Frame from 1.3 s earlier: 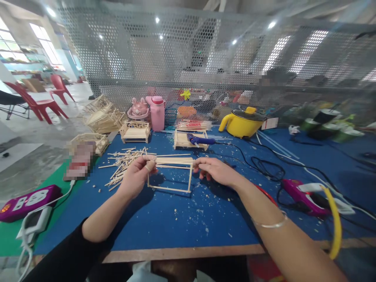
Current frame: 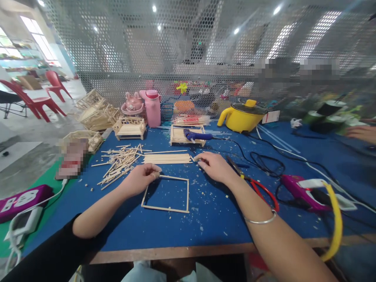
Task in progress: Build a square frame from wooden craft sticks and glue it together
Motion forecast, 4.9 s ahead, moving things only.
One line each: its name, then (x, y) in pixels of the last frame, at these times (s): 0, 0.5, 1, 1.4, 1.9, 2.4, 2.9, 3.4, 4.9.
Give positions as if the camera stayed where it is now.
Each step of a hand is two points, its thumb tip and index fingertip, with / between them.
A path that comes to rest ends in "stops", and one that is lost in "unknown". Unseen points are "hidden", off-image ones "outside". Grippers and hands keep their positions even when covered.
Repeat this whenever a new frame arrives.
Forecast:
square wooden stick frame: (167, 193) (168, 194) (170, 180) (167, 175) (171, 173) (167, 174) (170, 157) (184, 189) (170, 182)
left hand: (181, 179)/(182, 178) (178, 179)/(177, 174) (176, 173)/(175, 170) (172, 166)/(172, 175) (166, 162)/(176, 170) (170, 163)/(172, 168) (169, 164)/(175, 166) (179, 175)/(183, 180) (172, 166)/(173, 164)
right hand: (220, 167)/(215, 166) (221, 163)/(217, 164) (208, 167)/(202, 164) (208, 171)/(203, 163) (211, 164)/(209, 166) (208, 165)/(207, 168) (216, 156)/(214, 158) (206, 171)/(199, 157) (208, 174)/(210, 160)

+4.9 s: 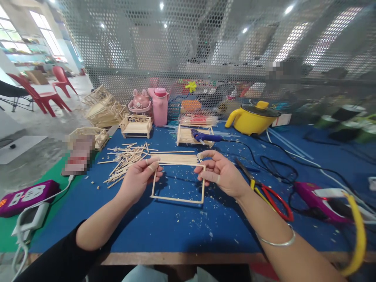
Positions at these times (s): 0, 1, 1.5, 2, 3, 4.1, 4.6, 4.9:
square wooden stick frame: (179, 183) (186, 170) (168, 181) (178, 199) (177, 194) (170, 199) (181, 196) (181, 196)
left hand: (181, 167)/(181, 164) (186, 187)/(188, 161) (181, 158)/(180, 158) (185, 169)/(188, 167) (187, 172)/(189, 173) (176, 181)/(172, 178) (179, 206)/(178, 191) (184, 185)/(180, 188)
right hand: (219, 178)/(221, 162) (225, 163)/(226, 163) (213, 190)/(216, 187) (225, 174)/(219, 166) (222, 170)/(221, 158) (216, 187)/(208, 181) (208, 183)/(203, 179) (216, 180)/(216, 181)

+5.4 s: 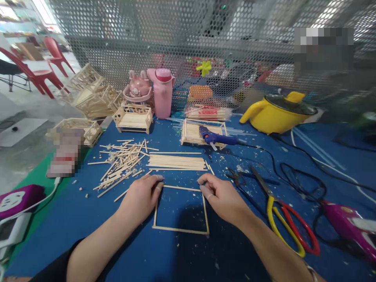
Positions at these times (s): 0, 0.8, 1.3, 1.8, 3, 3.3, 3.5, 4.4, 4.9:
square wooden stick frame: (181, 209) (174, 213) (165, 222) stops
small bunch of short wooden sticks: hidden hidden hidden hidden hidden hidden hidden (98, 159) (125, 170)
left hand: (181, 187)/(184, 184) (174, 185)/(179, 173) (143, 181)/(142, 180) (150, 175)/(152, 176) (135, 160)/(141, 154) (138, 158)/(146, 158) (134, 156)/(140, 156) (134, 150)/(140, 153) (161, 173)/(164, 175)
right hand: (222, 191)/(219, 192) (219, 191)/(217, 191) (218, 186)/(218, 184) (215, 188)/(214, 186) (145, 144)/(145, 140) (149, 146)/(148, 144) (152, 146)/(150, 145) (145, 136)/(145, 135) (159, 172)/(154, 162)

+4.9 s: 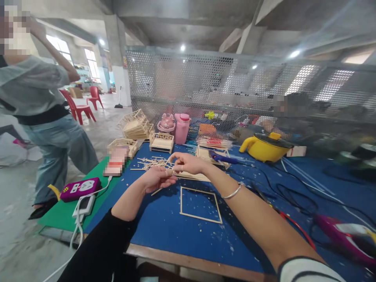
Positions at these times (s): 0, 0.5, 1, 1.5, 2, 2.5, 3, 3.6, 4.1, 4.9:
small bunch of short wooden sticks: (172, 172) (190, 176) (194, 178) (193, 183) (193, 184) (199, 188) (202, 192) stops
left hand: (194, 176)/(195, 178) (216, 180)/(217, 183) (214, 181)/(213, 175) (222, 186)/(219, 174) (211, 184)/(218, 175) (213, 188)/(221, 178) (216, 190)/(223, 184) (218, 193)/(226, 189) stops
right hand: (194, 174)/(190, 168) (210, 185)/(209, 172) (212, 190)/(209, 177) (231, 161)/(219, 161) (178, 166)/(174, 166) (182, 166)/(179, 166) (177, 179)/(174, 179) (199, 154)/(195, 153) (194, 167)/(193, 167) (188, 163)/(184, 162)

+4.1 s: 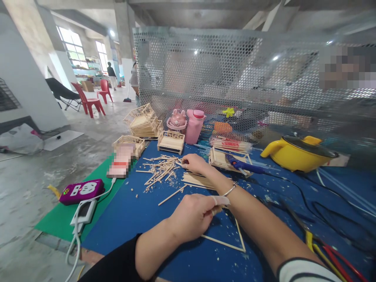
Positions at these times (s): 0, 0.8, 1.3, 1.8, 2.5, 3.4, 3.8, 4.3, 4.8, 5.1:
small bunch of short wooden sticks: (216, 209) (217, 209) (217, 209) (217, 208) (217, 209) (202, 189) (200, 183) (232, 192) (211, 187) (194, 171)
left hand: (238, 213)/(247, 207) (236, 213)/(248, 207) (236, 212)/(245, 207) (235, 212)/(245, 206) (235, 212)/(245, 205) (231, 198)/(235, 190) (226, 194)/(230, 192) (265, 216)/(266, 218) (237, 194)/(241, 191) (221, 179)/(223, 175)
right hand: (204, 171)/(203, 171) (197, 166)/(193, 164) (204, 157)/(200, 156) (200, 160)/(199, 162) (199, 162)/(196, 160) (203, 157)/(203, 162) (241, 178)/(240, 182) (266, 208)/(259, 196) (240, 208)/(239, 219) (250, 202)/(245, 207)

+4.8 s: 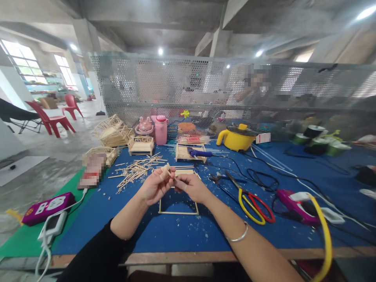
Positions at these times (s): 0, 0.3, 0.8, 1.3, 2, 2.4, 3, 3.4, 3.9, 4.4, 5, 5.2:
small bunch of short wooden sticks: (171, 175) (156, 166) (168, 174) (165, 176) (168, 170) (171, 172) (171, 173) (171, 173) (172, 173) (172, 174) (174, 172) (175, 172)
left hand: (190, 175)/(193, 173) (180, 168)/(181, 165) (191, 174)/(192, 175) (192, 174)/(194, 176) (190, 172)/(190, 171) (189, 172)/(188, 171) (189, 173)/(187, 165) (190, 175)/(188, 166) (190, 174)/(188, 171) (193, 177)/(191, 174) stops
right hand: (193, 185)/(195, 194) (202, 180)/(202, 185) (225, 146)/(217, 145) (162, 157)/(156, 152) (202, 174)/(200, 168) (195, 180)/(192, 174) (193, 183)/(191, 178) (195, 184)/(191, 182) (190, 187)/(193, 175) (192, 181)/(193, 182) (193, 180)/(196, 182) (194, 182)/(197, 183)

